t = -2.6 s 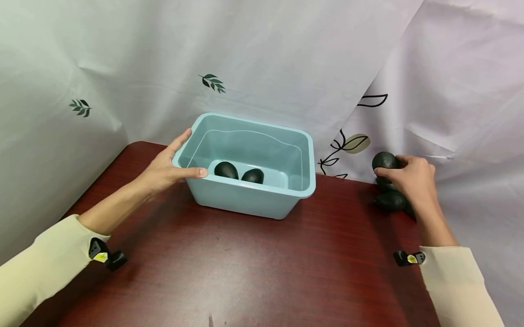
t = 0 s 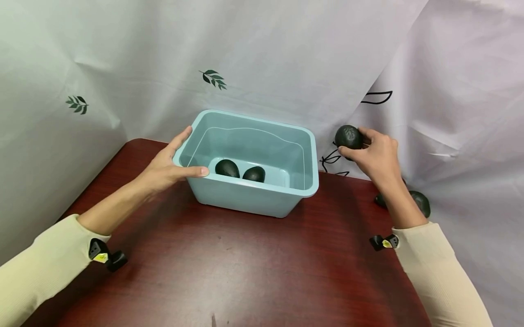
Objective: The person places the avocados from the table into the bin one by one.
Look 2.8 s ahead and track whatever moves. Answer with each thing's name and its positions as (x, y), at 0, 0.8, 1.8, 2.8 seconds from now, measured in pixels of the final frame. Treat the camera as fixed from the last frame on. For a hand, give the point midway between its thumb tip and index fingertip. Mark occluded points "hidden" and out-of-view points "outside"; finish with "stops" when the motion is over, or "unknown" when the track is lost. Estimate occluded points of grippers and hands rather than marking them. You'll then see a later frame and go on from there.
dark green avocado: (349, 138) (339, 131) (324, 128) (302, 128)
right hand: (348, 136) (337, 130) (323, 125) (299, 126)

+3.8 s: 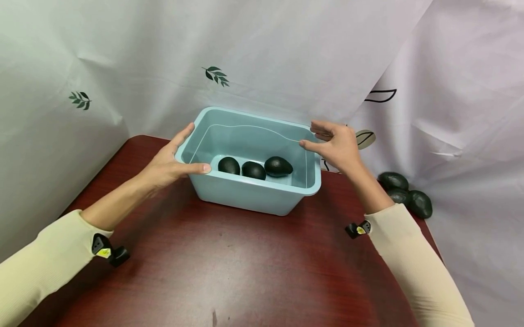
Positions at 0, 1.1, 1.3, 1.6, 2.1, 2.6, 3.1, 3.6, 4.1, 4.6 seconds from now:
right hand: (303, 131) (330, 143) (332, 146) (337, 149) (347, 158) (361, 166) (374, 173) (387, 181) (398, 188) (400, 192)

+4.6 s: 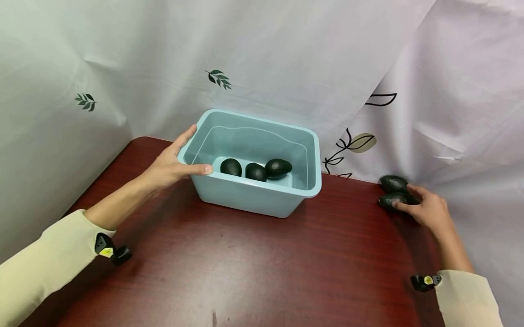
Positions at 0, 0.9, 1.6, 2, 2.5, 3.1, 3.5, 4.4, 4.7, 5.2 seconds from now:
dark green avocado: (393, 202) (382, 196) (376, 193) (376, 188) (374, 180) (365, 166) (358, 156) (346, 139) (340, 133) (325, 128)
right hand: (401, 195) (389, 197) (383, 194) (384, 189) (380, 182) (370, 167) (362, 158) (350, 140) (345, 135) (329, 128)

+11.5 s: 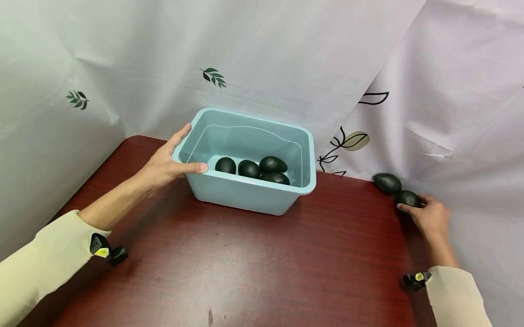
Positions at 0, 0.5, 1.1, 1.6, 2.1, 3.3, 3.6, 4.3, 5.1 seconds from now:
dark green avocado: (408, 202) (410, 201) (416, 186) (404, 170) (393, 160) (359, 143) (354, 138) (334, 130) (314, 130)
right hand: (411, 201) (411, 202) (418, 187) (407, 169) (397, 159) (361, 142) (355, 137) (334, 130) (313, 129)

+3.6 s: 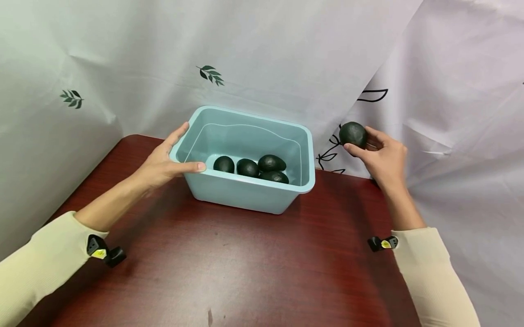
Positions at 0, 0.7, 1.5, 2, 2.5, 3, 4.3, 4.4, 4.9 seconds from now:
dark green avocado: (353, 136) (333, 128) (313, 128) (299, 129) (293, 137) (285, 163) stops
right hand: (355, 134) (333, 128) (312, 127) (298, 127) (297, 122) (299, 124) (318, 134) (321, 135) (337, 144)

